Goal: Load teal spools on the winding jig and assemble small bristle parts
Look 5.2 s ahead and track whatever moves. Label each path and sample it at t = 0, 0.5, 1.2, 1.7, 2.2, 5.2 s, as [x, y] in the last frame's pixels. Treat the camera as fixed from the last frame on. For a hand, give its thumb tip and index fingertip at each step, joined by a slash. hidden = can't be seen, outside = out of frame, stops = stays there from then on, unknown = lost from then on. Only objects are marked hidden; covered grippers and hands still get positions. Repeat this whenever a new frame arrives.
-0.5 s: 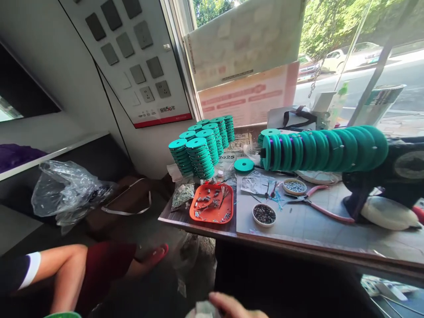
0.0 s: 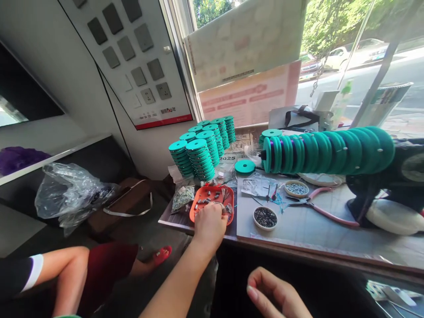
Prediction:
bundle of small grey metal bristle pins: hidden [215, 250] [221, 285] [221, 285] [221, 285] [212, 304]
left hand: [222, 213]/[222, 216] [236, 250]/[229, 248] [246, 291]/[234, 275] unknown

